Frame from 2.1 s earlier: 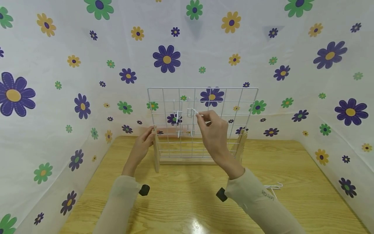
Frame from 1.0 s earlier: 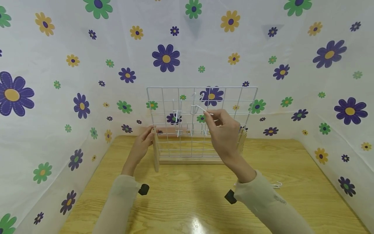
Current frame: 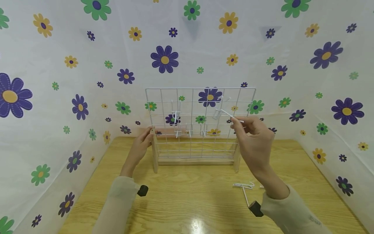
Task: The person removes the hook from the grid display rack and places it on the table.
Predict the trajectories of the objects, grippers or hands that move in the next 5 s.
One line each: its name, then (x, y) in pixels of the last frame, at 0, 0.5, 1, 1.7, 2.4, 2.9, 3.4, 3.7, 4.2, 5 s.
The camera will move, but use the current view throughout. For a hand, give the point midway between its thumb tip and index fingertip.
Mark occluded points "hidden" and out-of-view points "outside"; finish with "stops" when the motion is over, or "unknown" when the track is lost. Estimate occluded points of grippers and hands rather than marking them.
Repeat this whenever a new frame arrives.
long white wire hook: (223, 112) (235, 122) (244, 131) (245, 141) (244, 153) (240, 164) (233, 173) (228, 177) (222, 182) (220, 185)
right hand: (234, 119) (246, 130) (253, 140) (254, 150) (253, 160) (247, 169) (239, 177) (234, 181) (227, 185) (223, 186)

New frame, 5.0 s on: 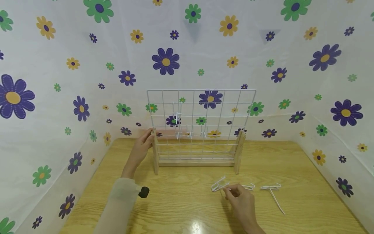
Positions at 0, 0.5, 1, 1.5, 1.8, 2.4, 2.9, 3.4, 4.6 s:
long white wire hook: (221, 187) (221, 187) (221, 189) (220, 189) (221, 189) (220, 189) (220, 188) (221, 189) (226, 195)
right hand: (224, 187) (224, 190) (224, 196) (223, 201) (223, 203) (222, 205) (222, 205) (222, 205) (222, 202)

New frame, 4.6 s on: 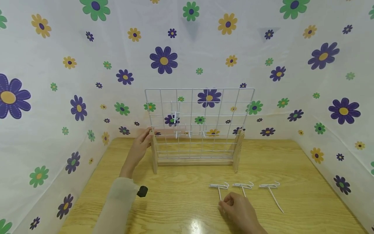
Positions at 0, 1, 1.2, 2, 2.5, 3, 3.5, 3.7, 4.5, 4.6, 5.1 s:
long white wire hook: (175, 115) (175, 115) (175, 115) (175, 115) (175, 115) (175, 114) (175, 114) (176, 113) (180, 107) (180, 107) (187, 109)
right hand: (221, 201) (210, 161) (205, 153) (187, 132) (178, 126) (173, 123) (178, 120) (180, 118) (188, 113) (189, 113) (197, 116)

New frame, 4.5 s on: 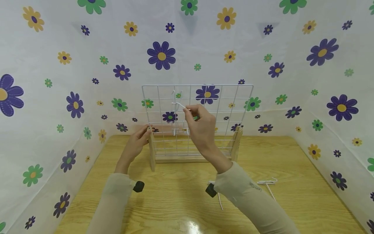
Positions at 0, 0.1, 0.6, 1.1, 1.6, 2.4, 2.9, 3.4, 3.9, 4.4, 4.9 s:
long white wire hook: (178, 103) (178, 103) (186, 106) (196, 109) (208, 115) (216, 124) (215, 131) (209, 144) (201, 158) (198, 166) (197, 173)
right hand: (186, 109) (187, 110) (195, 112) (207, 117) (219, 123) (227, 133) (225, 140) (218, 152) (209, 165) (205, 174) (201, 181)

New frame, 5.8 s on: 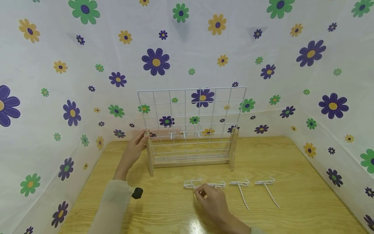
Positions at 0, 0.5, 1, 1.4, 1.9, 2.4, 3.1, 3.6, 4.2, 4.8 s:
right hand: (195, 188) (196, 191) (196, 197) (196, 202) (197, 207) (197, 209) (197, 210) (197, 210) (197, 211) (196, 203)

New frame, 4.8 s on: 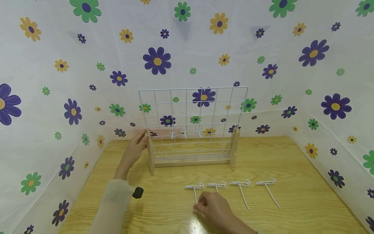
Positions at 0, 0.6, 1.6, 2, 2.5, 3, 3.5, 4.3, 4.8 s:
short white wire hook: (199, 133) (199, 133) (199, 133) (199, 133) (199, 133) (198, 133) (199, 130) (201, 125) (211, 127)
right hand: (197, 203) (195, 175) (201, 142) (203, 137) (202, 135) (200, 133) (201, 131) (205, 128) (215, 131)

